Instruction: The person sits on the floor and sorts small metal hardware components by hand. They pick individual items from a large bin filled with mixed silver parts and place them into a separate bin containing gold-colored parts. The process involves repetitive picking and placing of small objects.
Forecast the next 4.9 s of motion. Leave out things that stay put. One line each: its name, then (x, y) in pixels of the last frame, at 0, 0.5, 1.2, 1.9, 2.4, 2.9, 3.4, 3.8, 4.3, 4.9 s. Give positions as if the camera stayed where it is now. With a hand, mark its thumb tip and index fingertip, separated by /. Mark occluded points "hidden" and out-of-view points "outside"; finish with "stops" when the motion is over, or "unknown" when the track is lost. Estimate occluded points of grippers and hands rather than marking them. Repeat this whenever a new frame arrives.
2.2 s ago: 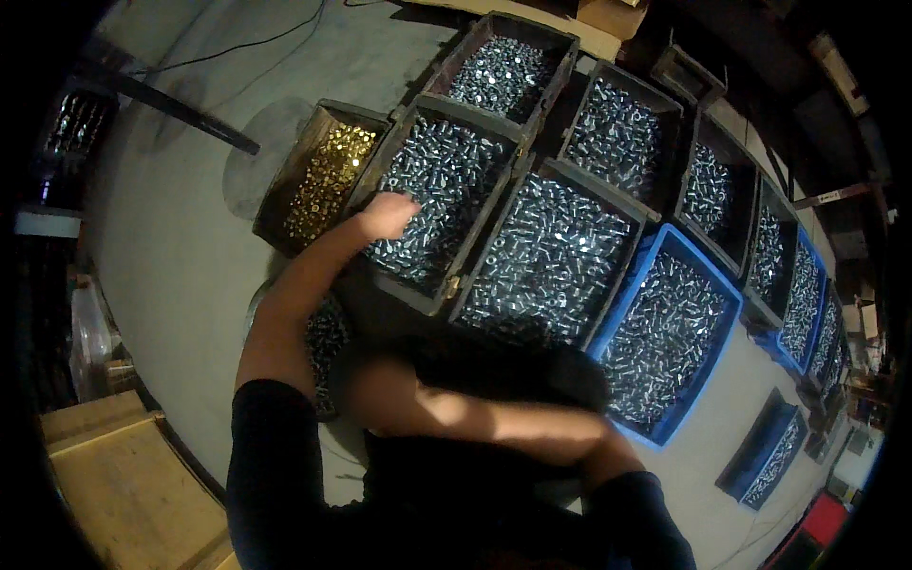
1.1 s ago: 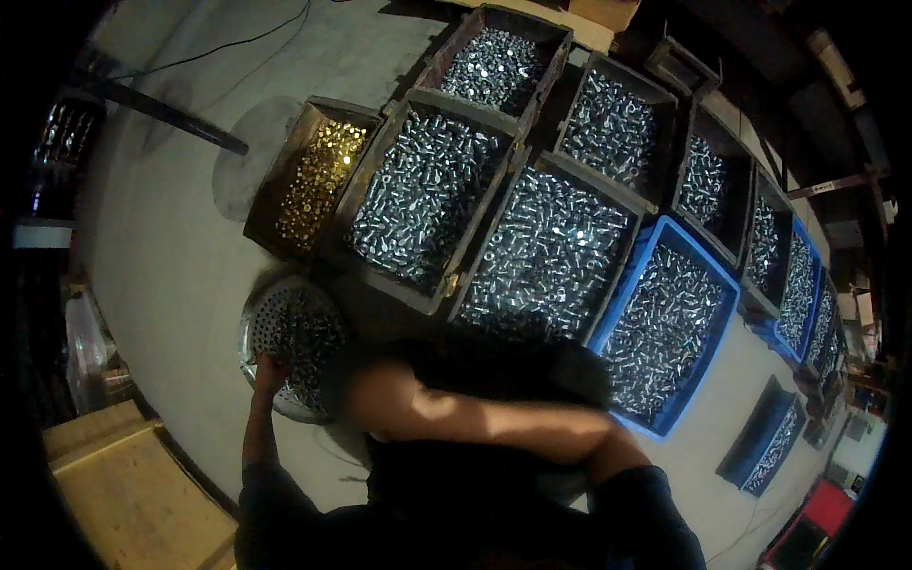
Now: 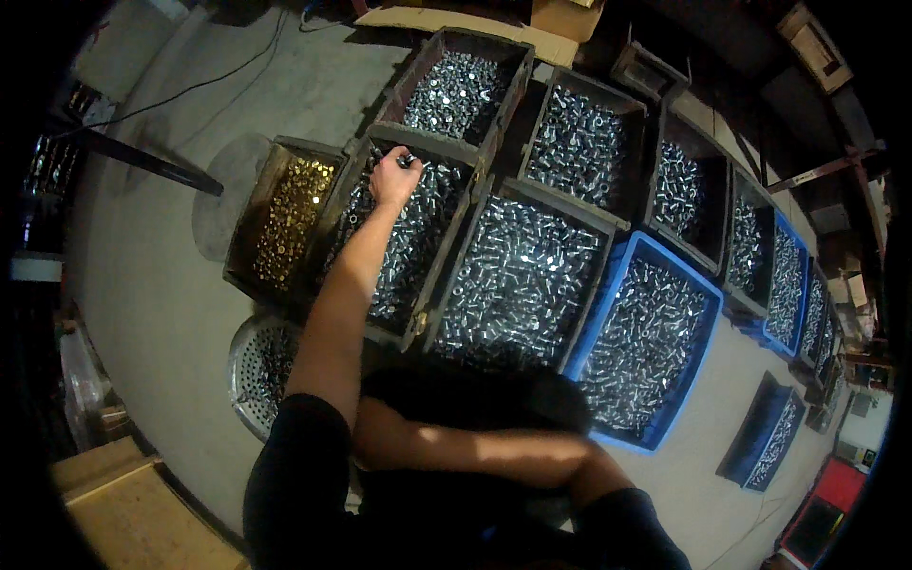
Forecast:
handful of silver metal parts: (406, 161) (404, 157) (271, 284) hidden hidden hidden hidden hidden hidden hidden
handful of silver metal parts: hidden hidden hidden hidden (418, 178) (314, 252) hidden hidden hidden hidden
handful of silver metal parts: hidden hidden hidden hidden hidden hidden hidden hidden (418, 216) (301, 269)
left hand: (417, 163)/(406, 153) (413, 164)/(401, 157) (286, 282)/(283, 276) (407, 190)/(392, 170) (427, 187)/(417, 170) (328, 248)/(323, 252) (267, 338)/(258, 331) (428, 213)/(420, 185) (418, 223)/(422, 212) (315, 274)/(311, 259)
right hand: (353, 447)/(351, 442) (344, 443)/(338, 432) (360, 449)/(359, 443) (364, 454)/(364, 446) (343, 446)/(338, 438) (351, 452)/(348, 445) (352, 455)/(355, 448) (354, 448)/(359, 446) (357, 453)/(357, 448) (339, 503)/(307, 481)

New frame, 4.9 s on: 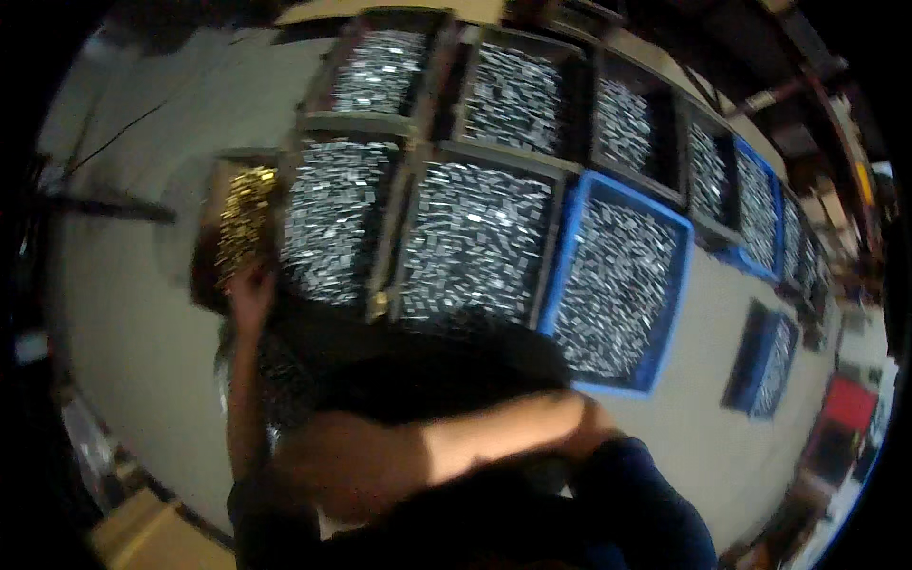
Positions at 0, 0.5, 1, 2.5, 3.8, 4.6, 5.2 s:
left hand: (269, 280)/(263, 266) (250, 372)/(238, 358) (370, 202)/(368, 185) (365, 192)/(353, 178) (295, 404)/(274, 392) (289, 427)/(272, 418) (329, 284)/(324, 278)
right hand: (318, 502)/(284, 485) outside/(290, 551) (316, 432)/(256, 391) (342, 442)/(347, 433) (349, 447)/(319, 427) (352, 456)/(325, 433) (529, 301)/(523, 270)

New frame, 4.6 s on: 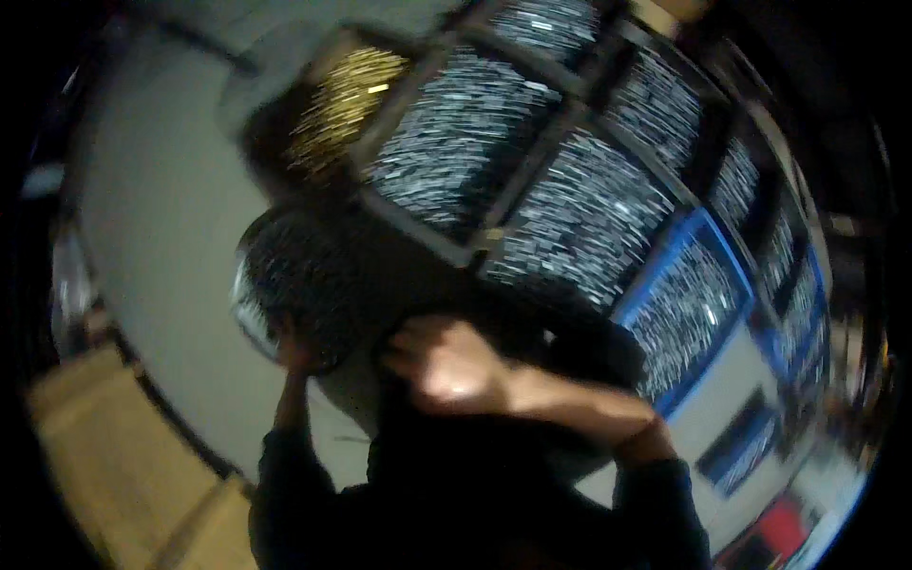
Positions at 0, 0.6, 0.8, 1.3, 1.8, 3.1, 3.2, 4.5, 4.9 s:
left hand: (303, 326)/(288, 310) (440, 199)/(435, 191) (438, 208)/(432, 204) (445, 229)/(435, 230) (453, 259)/(450, 251) (323, 538)/(325, 527) (299, 523)/(303, 514) (255, 497)/(262, 493) (280, 477)/(284, 469)
right hand: (424, 393)/(403, 359) (620, 302)/(628, 272) (604, 301)/(612, 271) (604, 310)/(609, 282) (600, 326)/(612, 283) (480, 532)/(484, 523) (438, 500)/(443, 493) (273, 347)/(274, 315) (294, 331)/(279, 303)

